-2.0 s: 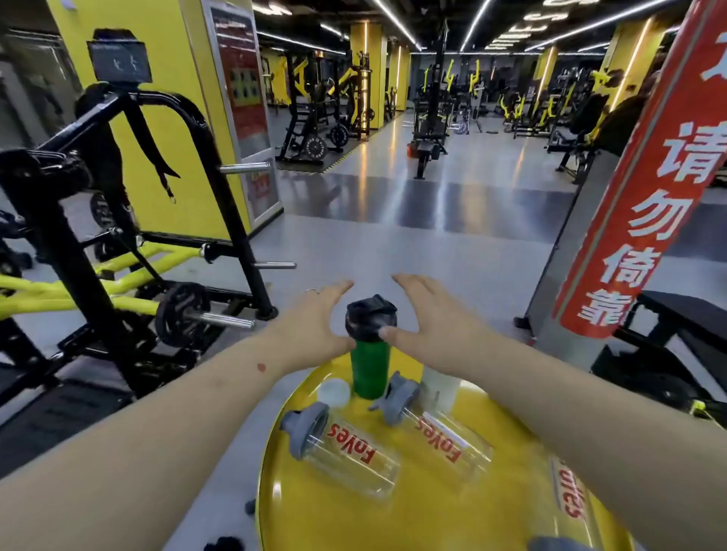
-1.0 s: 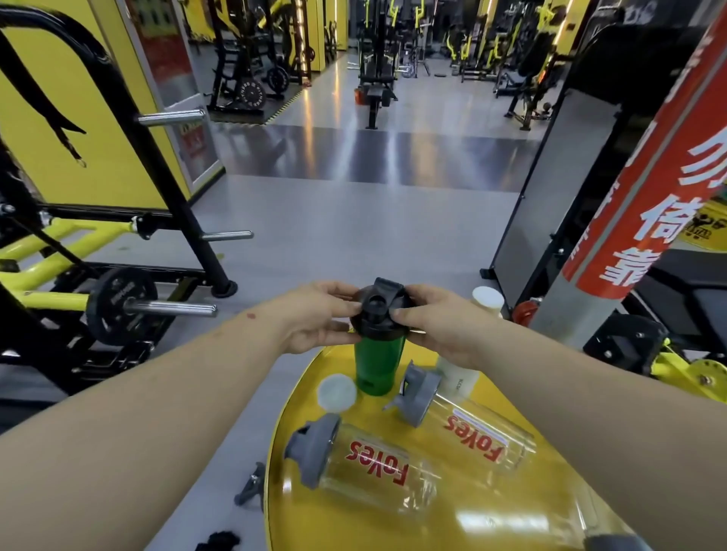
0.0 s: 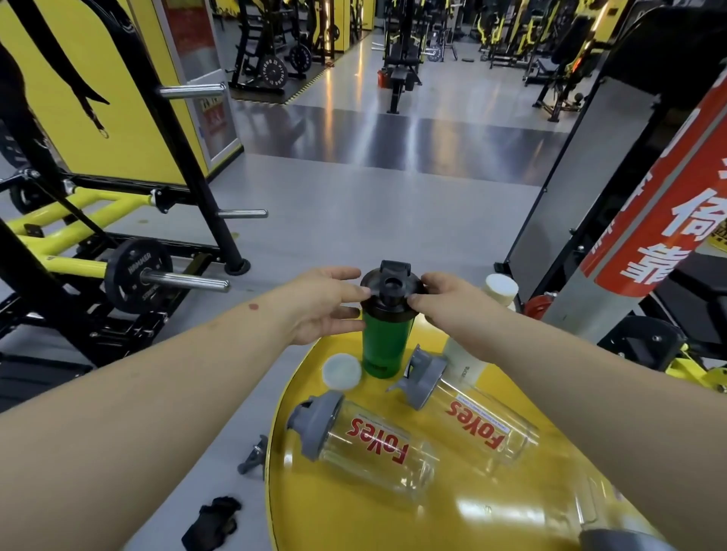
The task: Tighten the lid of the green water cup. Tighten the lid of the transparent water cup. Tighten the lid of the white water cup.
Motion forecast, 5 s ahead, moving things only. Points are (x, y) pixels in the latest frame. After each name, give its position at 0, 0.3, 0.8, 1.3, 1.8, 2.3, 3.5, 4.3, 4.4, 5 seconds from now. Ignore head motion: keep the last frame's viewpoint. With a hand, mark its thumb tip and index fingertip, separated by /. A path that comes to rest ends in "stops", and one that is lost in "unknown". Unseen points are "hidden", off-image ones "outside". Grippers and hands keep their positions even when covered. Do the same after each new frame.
clear FoYes shaker with grey lid: (363, 442) (363, 442) (366, 428) (388, 413) (392, 428) (383, 429) (367, 443) stops
white bottle: (469, 352) (469, 352) (469, 352) (469, 352) (469, 352) (469, 352) (500, 336) (527, 336) (525, 337) (547, 335)
left hand: (368, 300)/(363, 279) (328, 381)/(328, 358) (338, 411)/(335, 372) (387, 419)/(397, 338) (380, 428)/(394, 375) (367, 412)/(378, 395) (490, 299)/(490, 277) (501, 300)/(498, 284) (497, 307)/(495, 288) (451, 360)/(441, 321)
right hand: (408, 302)/(408, 299) (382, 386)/(384, 373) (359, 466)/(374, 410) (382, 461)/(395, 382) (424, 446)/(405, 403) (414, 427)/(394, 399) (496, 304)/(517, 272) (494, 331)/(495, 285) (499, 339)/(508, 304) (482, 453)/(478, 389)

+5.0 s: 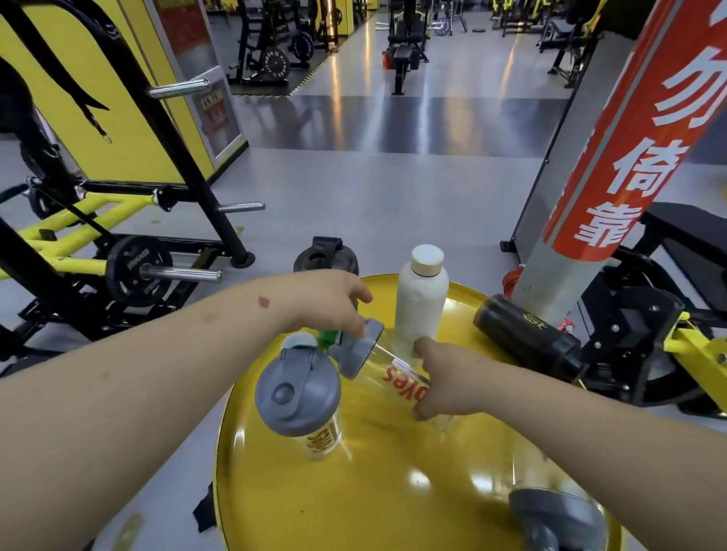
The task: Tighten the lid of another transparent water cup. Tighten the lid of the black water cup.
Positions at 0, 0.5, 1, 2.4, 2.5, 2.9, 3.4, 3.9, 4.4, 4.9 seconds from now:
clear FoYes shaker with grey lid: (394, 374) (404, 371) (412, 372) (416, 384) (417, 384) (428, 405) stops
black shaker bottle: (529, 337) (529, 337) (529, 337) (529, 337) (529, 337) (529, 337) (536, 330) (520, 325) (523, 335) (530, 334)
left hand: (370, 329)/(372, 293) (388, 360)/(395, 309) (421, 380)/(433, 314) (423, 358)/(425, 340) (425, 362)/(425, 335) (470, 319)/(475, 306) (504, 315)/(536, 309) (510, 325)/(502, 293) (492, 322)/(498, 308) (509, 311)/(504, 319)
right hand: (412, 419)/(420, 359) (415, 425)/(417, 350) (408, 421)/(407, 374) (444, 386)/(422, 330) (444, 386)/(420, 319) (506, 338)/(488, 303) (523, 374)/(530, 317) (515, 341)/(513, 284) (513, 349)/(507, 274) (525, 347)/(523, 285)

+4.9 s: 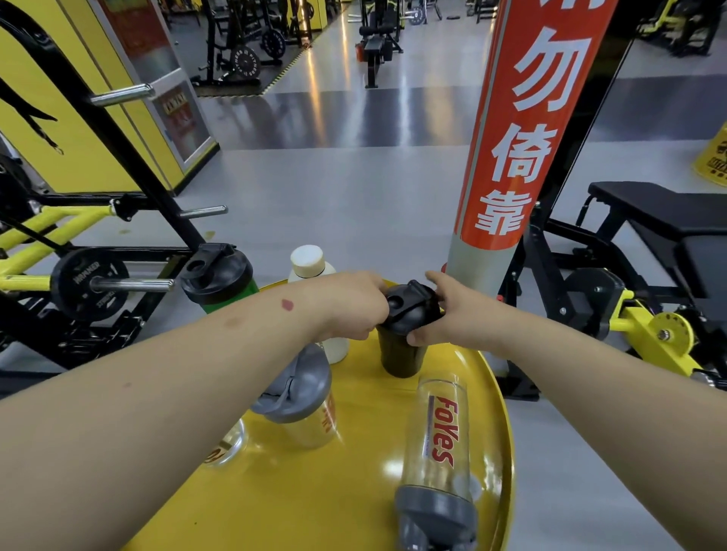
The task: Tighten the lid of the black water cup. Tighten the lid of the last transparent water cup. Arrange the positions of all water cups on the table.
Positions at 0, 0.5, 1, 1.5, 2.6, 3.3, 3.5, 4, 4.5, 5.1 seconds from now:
clear FoYes shaker with grey lid: (226, 443) (226, 443) (226, 443) (226, 443) (226, 443) (226, 443) (226, 443) (226, 443) (226, 443) (214, 403)
clear FoYes shaker with grey lid: (437, 460) (434, 463) (418, 461) (401, 437) (403, 404) (431, 412) (426, 411) (428, 425) stops
left hand: (382, 309)/(384, 316) (403, 379)/(412, 344) (423, 450)/(403, 372) (433, 440)/(420, 362) (393, 380)/(405, 392) (414, 397)/(411, 399) (407, 395)/(408, 400) (321, 363)/(340, 347) (110, 377)/(129, 367) (133, 393)/(151, 372)
right hand: (408, 343)/(421, 279) (411, 405)/(443, 388) (395, 384)/(405, 396) (387, 374)/(392, 412) (418, 386)/(402, 371) (434, 387)/(411, 377) (427, 387)/(408, 377) (403, 324)/(394, 300) (146, 363)/(163, 370) (177, 395)/(158, 390)

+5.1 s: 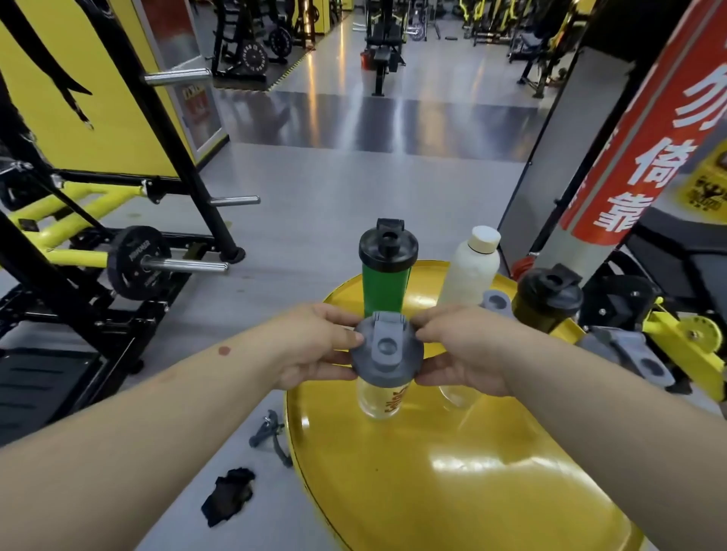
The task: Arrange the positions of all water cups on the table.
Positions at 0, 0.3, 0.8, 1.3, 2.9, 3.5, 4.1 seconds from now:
green shaker bottle with black lid: (386, 273) (386, 273) (386, 273) (386, 274) (403, 281) stops
right hand: (418, 343)/(405, 336) (424, 351)/(400, 339) (428, 278)/(426, 264) (406, 244)/(409, 239) (409, 345)/(397, 333) (512, 206)/(509, 212) (486, 266)/(469, 243)

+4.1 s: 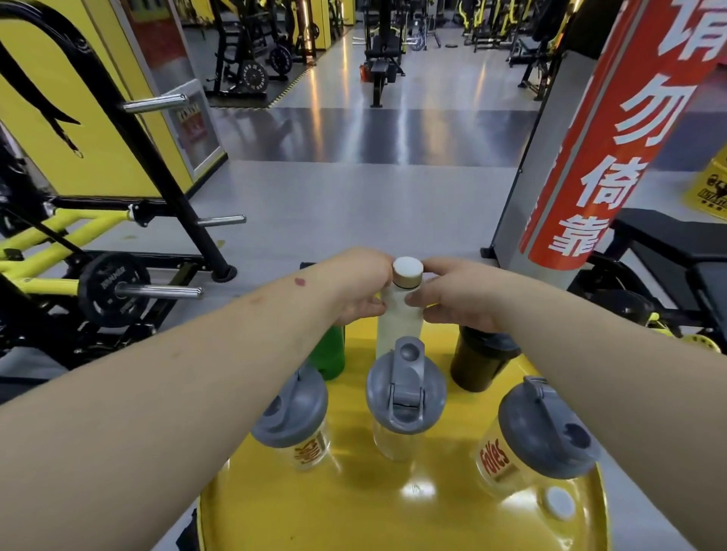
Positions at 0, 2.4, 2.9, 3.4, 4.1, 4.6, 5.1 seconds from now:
white bottle: (401, 309) (401, 329) stops
clear FoYes shaker with grey lid: (403, 400) (401, 406) (405, 400) (409, 404) (407, 423) stops
right hand: (410, 305)/(398, 278) (443, 400)/(442, 398) (398, 399)/(429, 389) (423, 364)/(426, 376) (428, 424)/(403, 373) (460, 402)/(412, 388) (460, 407)/(413, 388)

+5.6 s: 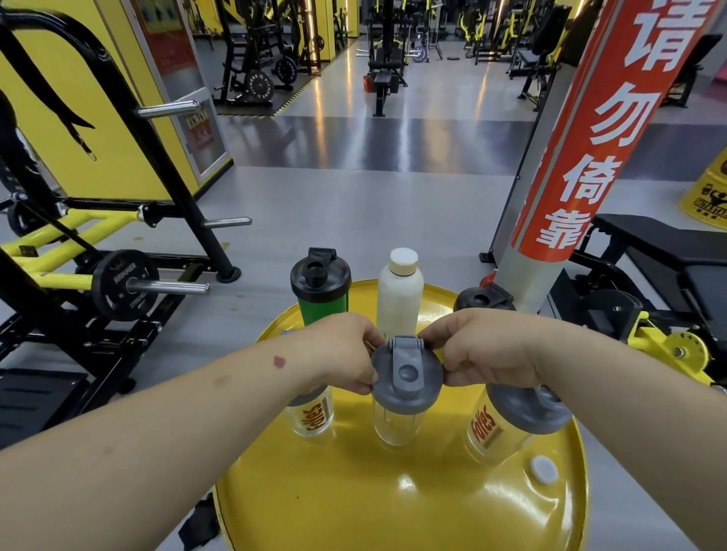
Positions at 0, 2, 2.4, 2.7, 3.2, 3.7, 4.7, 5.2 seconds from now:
black shaker bottle: (484, 300) hidden (503, 314) (500, 312) (498, 313) (478, 333) stops

